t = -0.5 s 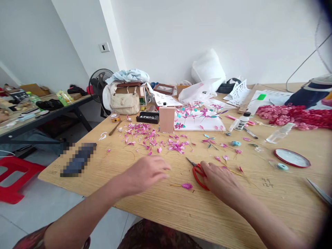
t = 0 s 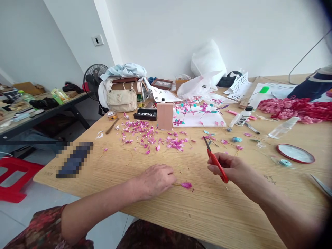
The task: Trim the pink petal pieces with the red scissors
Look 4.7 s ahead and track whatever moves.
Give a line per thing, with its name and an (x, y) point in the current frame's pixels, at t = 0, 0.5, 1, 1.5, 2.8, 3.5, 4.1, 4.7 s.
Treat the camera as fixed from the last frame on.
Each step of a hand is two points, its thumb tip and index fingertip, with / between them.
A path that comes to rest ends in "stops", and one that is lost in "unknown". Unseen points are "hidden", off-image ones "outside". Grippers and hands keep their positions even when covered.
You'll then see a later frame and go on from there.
red-handled scissors: (216, 162) (210, 161) (211, 161) (209, 161) (201, 153) (197, 160) (206, 186) (208, 186)
pink petal on a gold wire stem: (186, 185) (186, 185) (186, 185) (187, 190) (185, 139) (180, 144) (188, 150) (190, 151)
left hand: (172, 185)/(170, 184) (169, 180)/(166, 182) (172, 180)/(168, 183) (179, 184)/(174, 187) (188, 153)/(185, 155) (184, 149)/(183, 152) (193, 155)/(190, 157) (196, 156)/(193, 159)
right hand: (207, 165)/(210, 167) (200, 166)/(205, 167) (200, 165)/(205, 167) (199, 165)/(204, 167) (186, 154)/(191, 155) (184, 160)/(189, 163) (195, 178)/(196, 191) (195, 175)/(199, 191)

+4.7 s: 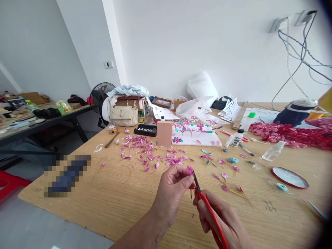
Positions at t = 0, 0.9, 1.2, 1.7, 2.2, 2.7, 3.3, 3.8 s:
red-handled scissors: (208, 209) (210, 209) (210, 209) (211, 211) (215, 216) stops
pink petal on a gold wire stem: (189, 171) (191, 172) (191, 172) (190, 175) (193, 180) stops
left hand: (195, 176)/(193, 178) (196, 177)/(195, 180) (196, 177)/(194, 179) (197, 180)/(193, 182) (201, 186)/(196, 189) (199, 183)/(194, 186) (199, 186)/(195, 187) (198, 186)/(192, 188)
right hand: (194, 197)/(199, 216) (197, 198)/(203, 218) (197, 200)/(203, 220) (196, 201)/(203, 223) (201, 204)/(203, 225) (200, 205)/(202, 227) (201, 207)/(201, 227) (201, 208)/(206, 230)

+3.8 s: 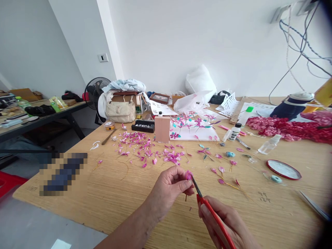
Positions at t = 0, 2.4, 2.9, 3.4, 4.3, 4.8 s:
red-handled scissors: (211, 210) hidden (216, 216) (221, 202) (229, 176) (216, 180)
pink petal on a gold wire stem: (188, 176) (191, 185) (191, 187) (188, 185) (202, 173) (193, 177)
left hand: (195, 181)/(189, 183) (198, 190)/(189, 190) (199, 194)/(191, 193) (195, 191)/(187, 190) (185, 171)/(186, 179) (190, 170)/(190, 179)

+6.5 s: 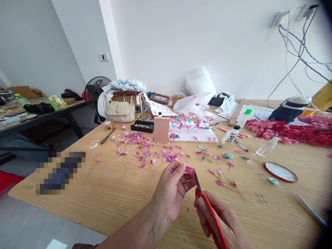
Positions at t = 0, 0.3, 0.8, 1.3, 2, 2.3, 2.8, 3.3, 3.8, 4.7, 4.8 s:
red-handled scissors: (207, 207) (209, 208) (210, 210) (210, 212) (211, 216) (212, 217) (211, 217) (212, 219) (212, 219) (212, 222) (215, 220)
pink petal on a gold wire stem: (189, 171) (190, 172) (188, 174) (189, 178) (190, 182) (190, 183) (189, 184) (189, 184) (189, 186) stops
left hand: (186, 164)/(185, 170) (186, 164)/(186, 170) (186, 165)/(185, 171) (188, 169)/(186, 177) (189, 172)/(186, 181) (190, 173)/(186, 181) (190, 173)/(186, 181) (193, 174)/(188, 183) (195, 176)/(188, 185) stops
right hand: (195, 196)/(198, 216) (197, 197)/(199, 216) (196, 201)/(202, 221) (196, 204)/(203, 226) (199, 207)/(208, 230) (199, 207)/(209, 231) (197, 210)/(209, 233) (199, 211)/(207, 235) (198, 212)/(208, 236) (200, 213)/(212, 238) (201, 213)/(212, 237)

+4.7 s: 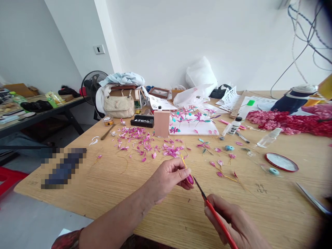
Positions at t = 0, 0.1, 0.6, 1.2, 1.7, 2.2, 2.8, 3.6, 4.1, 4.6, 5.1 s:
red-handled scissors: (213, 212) (217, 210) (218, 187) (221, 173) (209, 164) (224, 165) (224, 168) (211, 166) (217, 180) (216, 171) (208, 172)
pink petal on a gold wire stem: (190, 179) (190, 180) (187, 172) (203, 181) (203, 180) (195, 162) (199, 171) (190, 165) (199, 166) (196, 168) (188, 170)
left hand: (194, 169)/(189, 178) (194, 169)/(189, 178) (187, 164)/(185, 171) (175, 157)/(179, 159) (195, 186)/(198, 190) (197, 173)/(191, 175) (195, 174)/(193, 180) (185, 163)/(183, 161) (169, 153)/(178, 165) (179, 170)/(178, 158) (179, 161)/(180, 163)
right hand: (202, 204)/(213, 226) (203, 204)/(213, 225) (202, 188)/(203, 191) (203, 177)/(212, 179) (202, 176)/(208, 171) (205, 165)/(209, 162) (203, 167)/(206, 168) (192, 163)/(199, 163) (210, 174)/(205, 172) (196, 167)/(203, 167) (190, 169)/(197, 168)

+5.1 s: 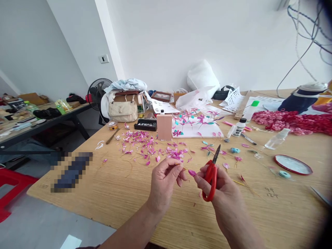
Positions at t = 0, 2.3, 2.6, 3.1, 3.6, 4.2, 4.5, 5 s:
red-handled scissors: (212, 175) hidden (252, 185) (250, 185) (252, 188) (252, 189) (253, 191) (256, 193)
pink petal on a gold wire stem: (192, 173) (201, 164) (200, 164) (198, 166) (200, 169) (201, 171) stops
left hand: (182, 165)/(183, 167) (195, 167)/(192, 170) (192, 166)/(192, 170) (190, 168)/(189, 171) (192, 170)/(191, 173) (193, 172)/(192, 174) stops

